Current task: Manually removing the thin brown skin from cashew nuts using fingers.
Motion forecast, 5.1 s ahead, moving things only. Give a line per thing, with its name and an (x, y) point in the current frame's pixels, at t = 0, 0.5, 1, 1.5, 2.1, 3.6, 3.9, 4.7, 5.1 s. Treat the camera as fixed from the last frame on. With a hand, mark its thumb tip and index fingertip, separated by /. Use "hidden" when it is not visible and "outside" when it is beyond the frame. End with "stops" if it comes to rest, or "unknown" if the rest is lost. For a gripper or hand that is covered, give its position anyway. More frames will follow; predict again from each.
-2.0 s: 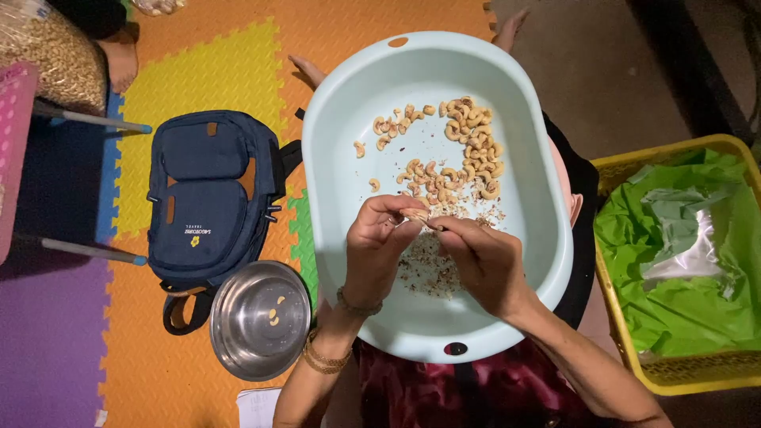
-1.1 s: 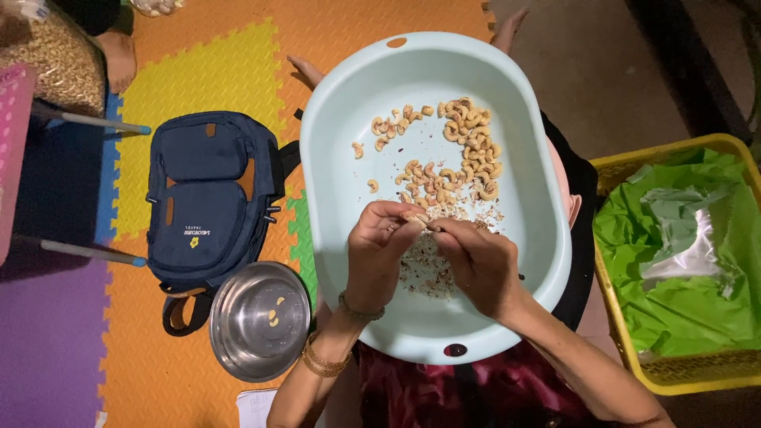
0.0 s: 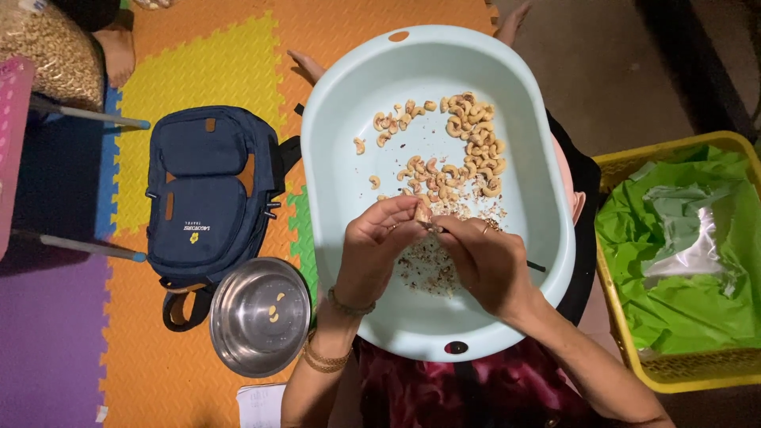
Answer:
small black-handled knife: (435, 228) (432, 230) (427, 223) (439, 202) (435, 224) (433, 224) (434, 226) (441, 218) (435, 224)
left hand: (419, 228)/(415, 199) (415, 230)/(411, 207) (412, 229)/(408, 207) (421, 238)/(418, 215) (416, 234)/(410, 208) (412, 228)/(408, 212) (410, 228)/(410, 216) (422, 232)/(424, 216) (424, 228)/(420, 208)
right hand: (438, 233)/(431, 222) (436, 236)/(429, 226) (433, 232)/(427, 219) (442, 208)/(436, 202) (444, 229)/(434, 224) (442, 231)/(434, 221) (441, 232)/(432, 222) (449, 225)/(439, 220) (441, 230)/(436, 221)

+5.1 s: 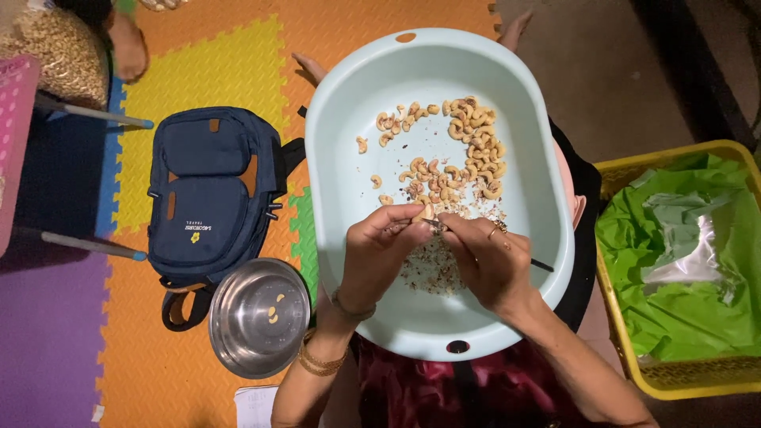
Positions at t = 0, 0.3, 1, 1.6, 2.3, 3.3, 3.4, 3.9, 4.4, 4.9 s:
small black-handled knife: (436, 224) (436, 224) (436, 224) (437, 219) (444, 207) (439, 218) (441, 208) (447, 218) stops
cashew nut: (424, 215) (425, 215) (424, 228) (420, 220) (429, 229) (431, 230) (441, 237) (428, 221) stops
left hand: (426, 228)/(422, 208) (426, 233)/(422, 212) (426, 236)/(423, 222) (423, 227)/(421, 210) (435, 239)/(430, 224) (433, 242)/(426, 222) (445, 248)/(438, 230) (420, 222)/(430, 207) (411, 222)/(427, 208) (417, 236)/(425, 212)
right hand: (443, 229)/(438, 221) (442, 229)/(437, 220) (442, 227)/(431, 225) (450, 227)/(438, 220) (455, 214)/(443, 207) (448, 227)/(433, 221) (454, 214)/(442, 208) (460, 224)/(450, 214) (454, 230)/(445, 219) (454, 229)/(444, 219)

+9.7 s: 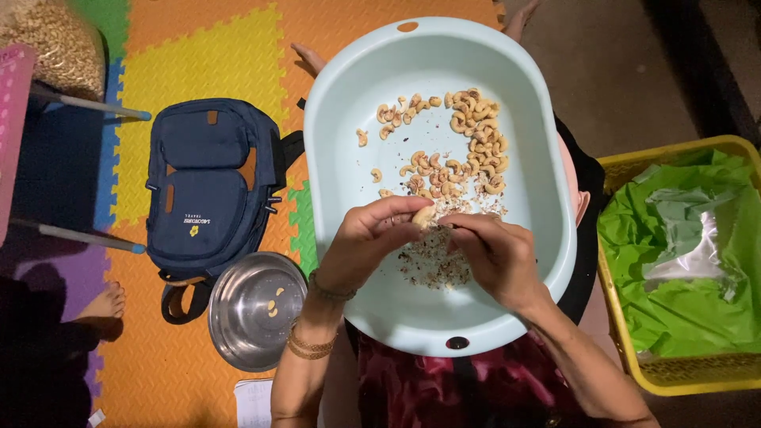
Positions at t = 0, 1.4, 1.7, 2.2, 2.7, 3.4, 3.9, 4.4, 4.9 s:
small black-handled knife: (446, 225) (441, 210) (438, 229) (439, 236) (438, 235) (430, 244) (426, 241) (431, 232) (470, 195)
cashew nut: (423, 215) (412, 219) (287, 246) hidden hidden hidden hidden (257, 280) (257, 280)
cashew nut: hidden hidden hidden hidden hidden hidden hidden (452, 130) (441, 190)
left hand: (419, 233)/(427, 202) (411, 227)/(422, 206) (288, 259)/(285, 237) (283, 281)/(265, 273) (420, 107)/(422, 94) (483, 152)/(483, 149) (469, 178)/(470, 173) (455, 133)/(458, 121) (433, 201)/(448, 183)
right hand: (453, 225)/(439, 221) (454, 222)/(451, 210) (447, 238)/(446, 233) (448, 245)/(444, 241) (439, 242)/(436, 230) (454, 246)/(453, 258) (452, 251)/(452, 260) (434, 238)/(427, 233) (451, 194)/(451, 182)

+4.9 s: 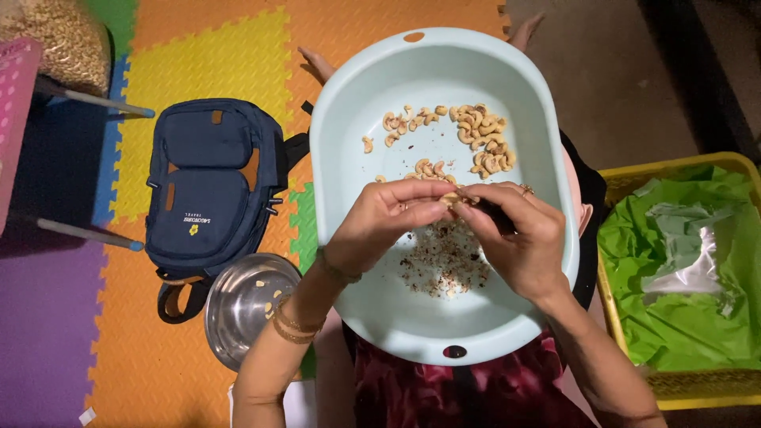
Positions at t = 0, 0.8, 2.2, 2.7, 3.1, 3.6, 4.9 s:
small black-handled knife: (478, 204) (483, 211) (451, 217) (466, 216) (454, 216) (444, 217) (466, 215)
cashew nut: (449, 199) (447, 206) (430, 224) (434, 226) (431, 217) (423, 217) (443, 227)
left hand: (442, 210)/(456, 192) (438, 218)/(446, 194) (420, 221)/(432, 213) (428, 227)/(441, 217) (426, 226)/(433, 207) (421, 224)/(424, 205) (447, 240)/(449, 224)
right hand: (460, 203)/(460, 191) (472, 210)/(466, 193) (459, 224)/(451, 210) (446, 221)/(441, 214) (464, 218)/(451, 210) (453, 224)/(443, 214) (450, 224)/(443, 216)

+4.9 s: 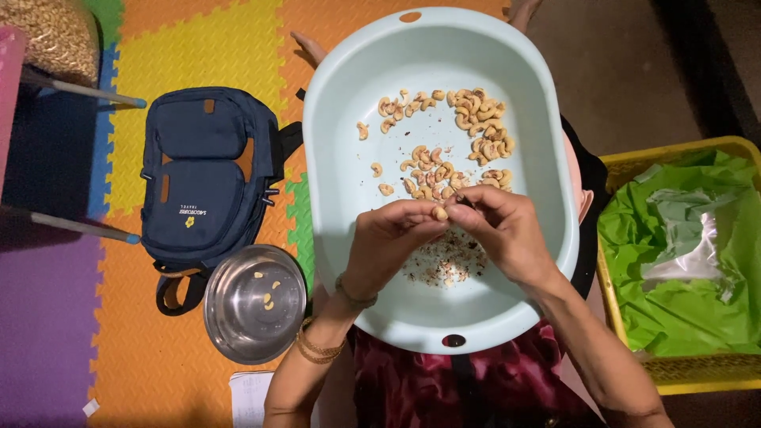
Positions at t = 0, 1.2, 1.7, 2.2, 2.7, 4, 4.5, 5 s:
small black-handled knife: (464, 201) (469, 199) (469, 200) (469, 215) (449, 211) (442, 214) stops
left hand: (444, 227)/(446, 210) (444, 227)/(446, 213) (446, 229)/(449, 209) (439, 220)/(439, 203) (437, 219)/(435, 194) (430, 218)/(428, 201) stops
right hand: (447, 210)/(440, 202) (455, 212)/(445, 209) (451, 215)/(448, 203) (479, 215)/(451, 195) (462, 222)/(443, 201) (456, 227)/(438, 203) (453, 231)/(432, 209) (446, 225)/(433, 200)

